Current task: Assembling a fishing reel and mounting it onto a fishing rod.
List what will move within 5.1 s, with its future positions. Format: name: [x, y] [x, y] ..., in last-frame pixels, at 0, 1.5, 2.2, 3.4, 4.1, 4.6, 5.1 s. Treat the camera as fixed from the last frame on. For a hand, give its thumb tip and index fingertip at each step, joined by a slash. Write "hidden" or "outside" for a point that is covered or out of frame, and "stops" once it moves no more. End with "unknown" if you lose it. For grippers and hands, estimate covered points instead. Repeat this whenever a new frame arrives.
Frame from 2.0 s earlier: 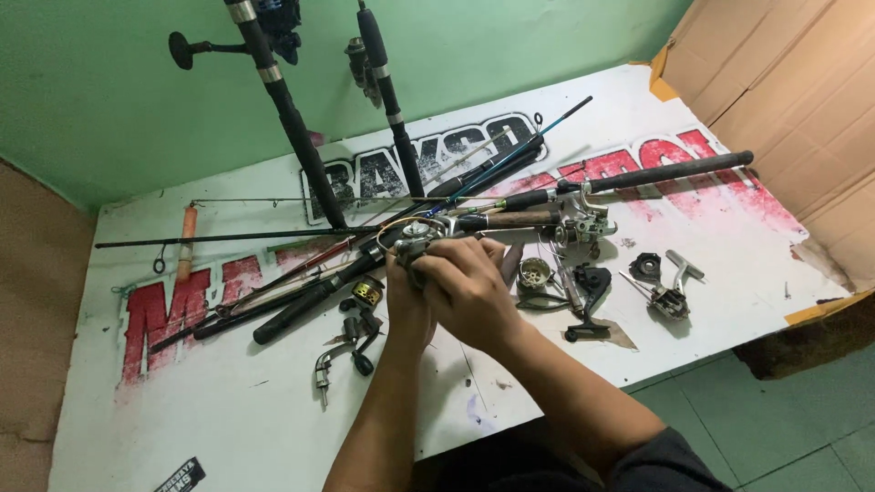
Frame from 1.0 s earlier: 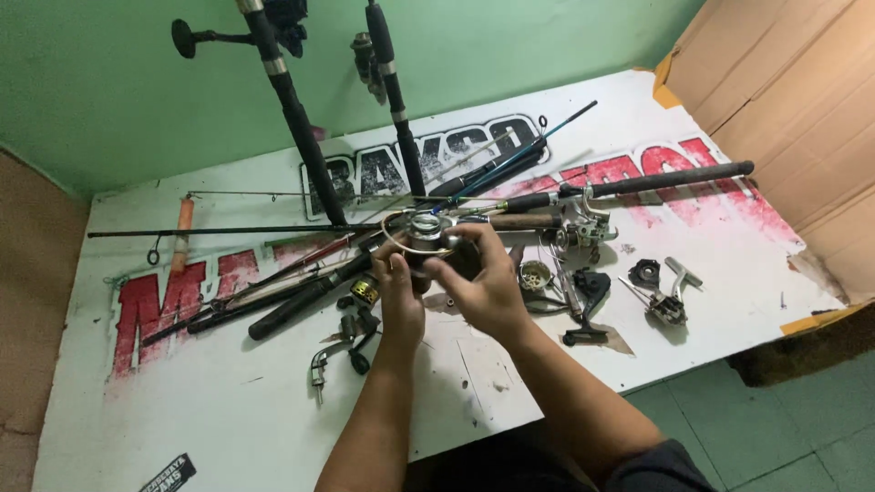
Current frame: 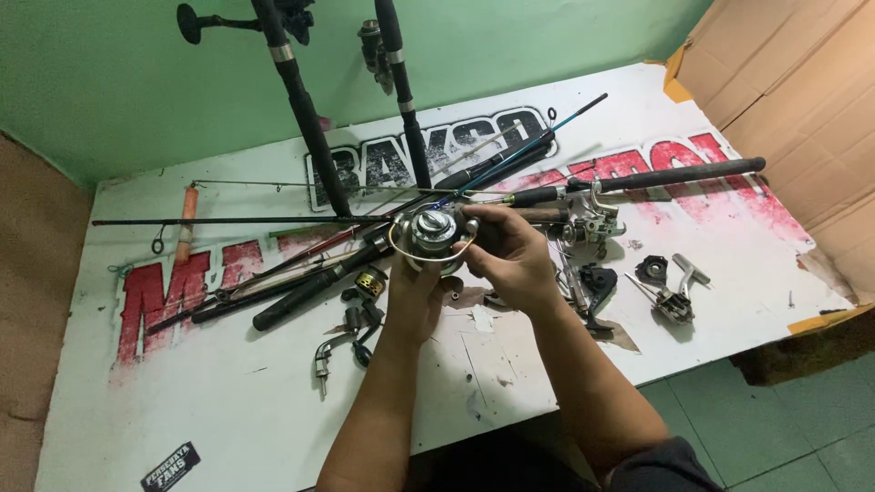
small grey cloth: [483, 235] [475, 204] [463, 227] [466, 236] [462, 244] stops
left hand: [436, 258]/[424, 233] [442, 258]/[426, 233] [441, 254]/[420, 234] [433, 256]/[408, 240] [432, 258]/[404, 238] [442, 262]/[414, 245] [441, 262]/[411, 242]
right hand: [455, 244]/[464, 206] [467, 213]/[463, 196] [455, 248]/[448, 238] [462, 240]/[452, 230] [444, 249]/[442, 238] [451, 254]/[450, 243] [458, 249]/[457, 236]

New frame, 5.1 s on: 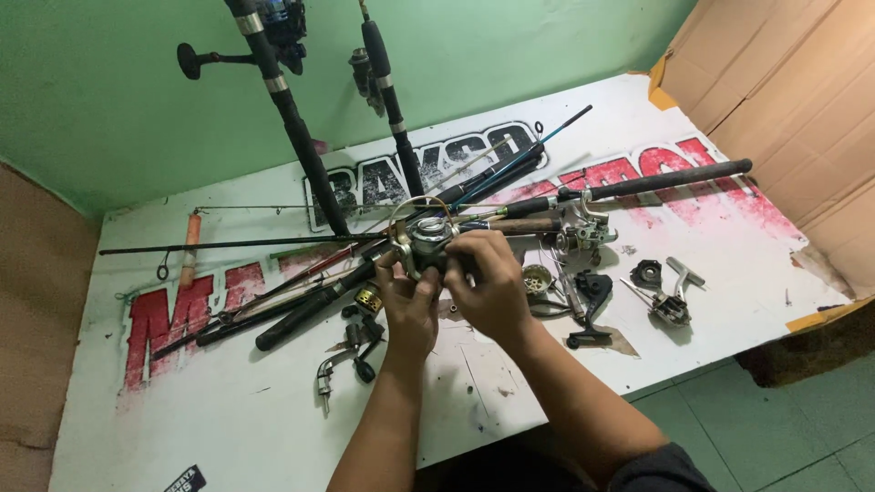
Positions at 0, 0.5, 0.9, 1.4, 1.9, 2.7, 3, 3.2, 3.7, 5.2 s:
small grey cloth: [458, 253] [435, 243] [434, 241] [436, 240] [441, 241] [453, 235] [451, 234] [451, 238] stops
left hand: [434, 272]/[404, 255] [443, 269]/[415, 254] [451, 269]/[425, 254] [443, 272]/[417, 261] [435, 275]/[411, 255] [429, 273]/[404, 255] stops
right hand: [449, 259]/[447, 247] [441, 248]/[435, 236] [435, 253]/[428, 242] [440, 253]/[431, 244] [449, 254]/[443, 249] [444, 264]/[437, 258] [440, 268]/[431, 261] [449, 261]/[441, 254] [449, 260]/[443, 254] [437, 267]/[426, 259]

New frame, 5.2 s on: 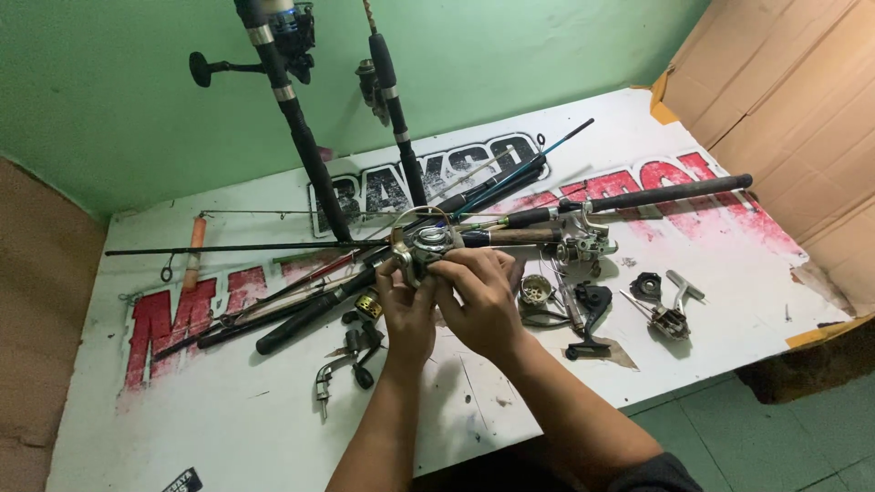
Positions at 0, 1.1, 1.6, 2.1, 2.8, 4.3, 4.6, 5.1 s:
silver spinning reel: [425, 249] [425, 253] [419, 253] [407, 245] [419, 238] [422, 247] stops
left hand: [432, 281]/[405, 265] [427, 284]/[402, 263] [418, 282]/[398, 260] [399, 269]/[384, 259] [419, 267]/[379, 264] [439, 272]/[407, 253] stops
right hand: [439, 276]/[429, 268] [446, 273]/[438, 265] [440, 274]/[432, 265] [429, 254]/[426, 239] [438, 255]/[444, 232] [447, 255]/[443, 245] stops

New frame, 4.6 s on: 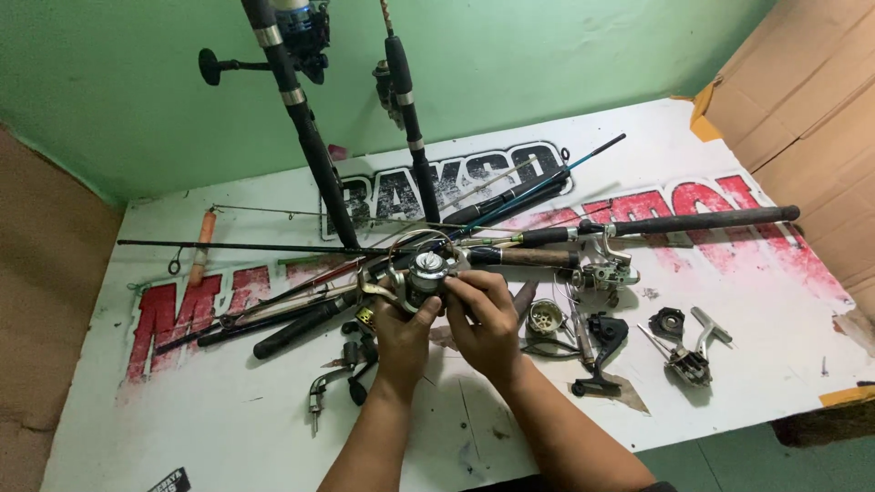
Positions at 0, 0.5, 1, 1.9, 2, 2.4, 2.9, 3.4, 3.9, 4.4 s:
silver spinning reel: [422, 273] [424, 272] [417, 269] [405, 276] [427, 283] [445, 299] [446, 306] [446, 305] [447, 306] [438, 308]
blue fishing rod with black grip: [458, 230] [458, 230] [458, 230] [458, 230] [458, 230] [458, 230] [458, 230] [458, 230] [420, 247] [413, 228]
small grey cloth: [455, 279] [454, 274] [441, 287] [487, 253] [480, 252] hidden hidden hidden hidden hidden
left hand: [439, 299]/[411, 274] [433, 299]/[408, 277] [428, 297]/[410, 281] [410, 279]/[390, 276] [432, 286]/[407, 280] [462, 310]/[434, 289] [447, 302]/[412, 289] [418, 307]/[400, 283] [340, 315]/[330, 295] [333, 314]/[322, 299]
right hand: [450, 291]/[444, 281] [448, 288]/[442, 279] [434, 298]/[426, 288] [480, 261]/[478, 245] [476, 255]/[471, 245] [457, 273]/[461, 268] [461, 281]/[460, 272] [467, 270]/[462, 265] stops

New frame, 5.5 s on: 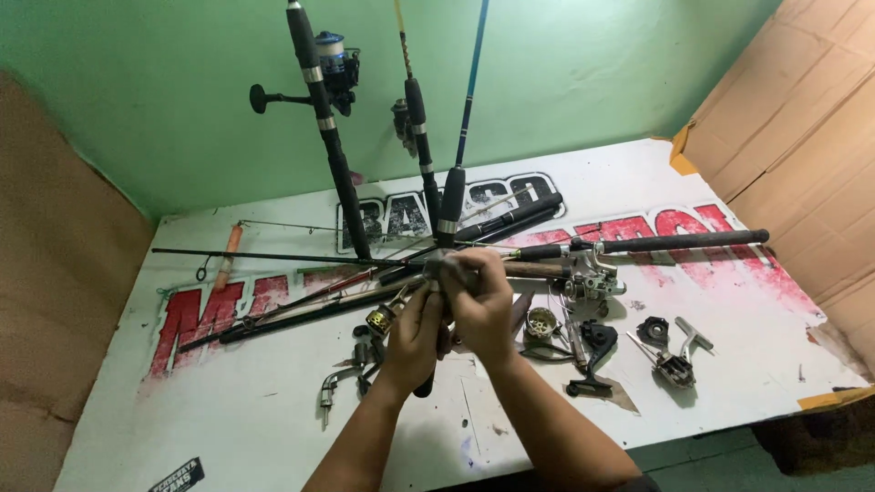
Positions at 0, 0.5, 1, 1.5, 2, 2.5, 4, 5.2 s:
blue fishing rod with black grip: [457, 172] [451, 175] [461, 154] [462, 142] [459, 139] [461, 136] [463, 135] [467, 131]
small grey cloth: [453, 268] [455, 247] [455, 237] [455, 224] [455, 222] [456, 220] [457, 217] [475, 215]
left hand: [434, 298]/[448, 288] [438, 294]/[455, 303] [444, 296]/[451, 277] [445, 287]/[453, 268] [444, 284]/[450, 264] [445, 284]/[452, 261] [444, 281]/[456, 263] [448, 282]/[467, 269]
right hand: [437, 270]/[447, 260] [436, 251]/[449, 241] [440, 244]/[462, 224] [440, 231]/[462, 212] [439, 225]/[461, 207] [440, 226]/[462, 206] [443, 221]/[461, 204] [460, 219]/[468, 205]

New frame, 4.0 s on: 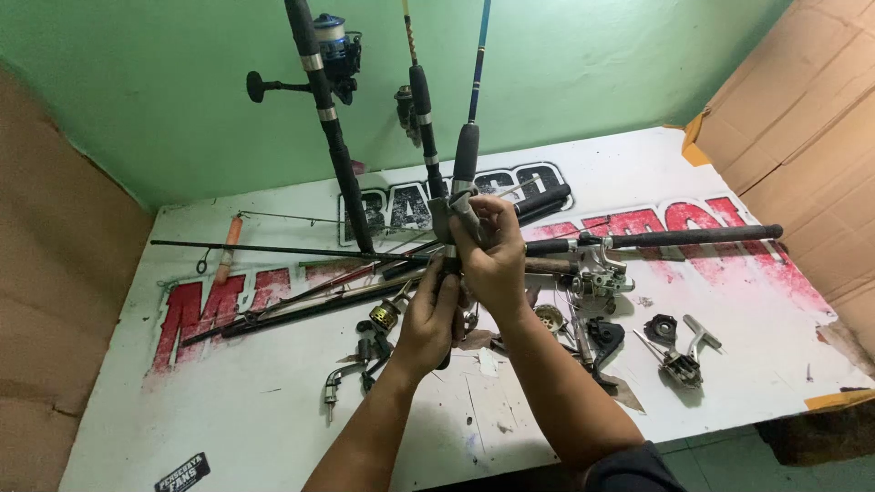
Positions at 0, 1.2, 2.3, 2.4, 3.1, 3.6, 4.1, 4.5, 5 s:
small grey cloth: [462, 213] [481, 211] [482, 209] [482, 209] [481, 210] [483, 211] [481, 210] [483, 209] [484, 202]
left hand: [448, 278]/[460, 260] [452, 280]/[472, 267] [454, 281]/[470, 267] [453, 280]/[471, 266] [454, 273]/[472, 293] [454, 278]/[472, 282] [453, 279]/[471, 284] [452, 280]/[467, 271] [453, 275]/[472, 295]
right hand: [448, 217]/[467, 199] [465, 215]/[474, 201] [463, 212]/[471, 200] [462, 213]/[470, 202] [463, 213]/[469, 201] [463, 212]/[469, 202] [463, 211]/[469, 200] [462, 211]/[468, 199] [484, 203]/[485, 193]

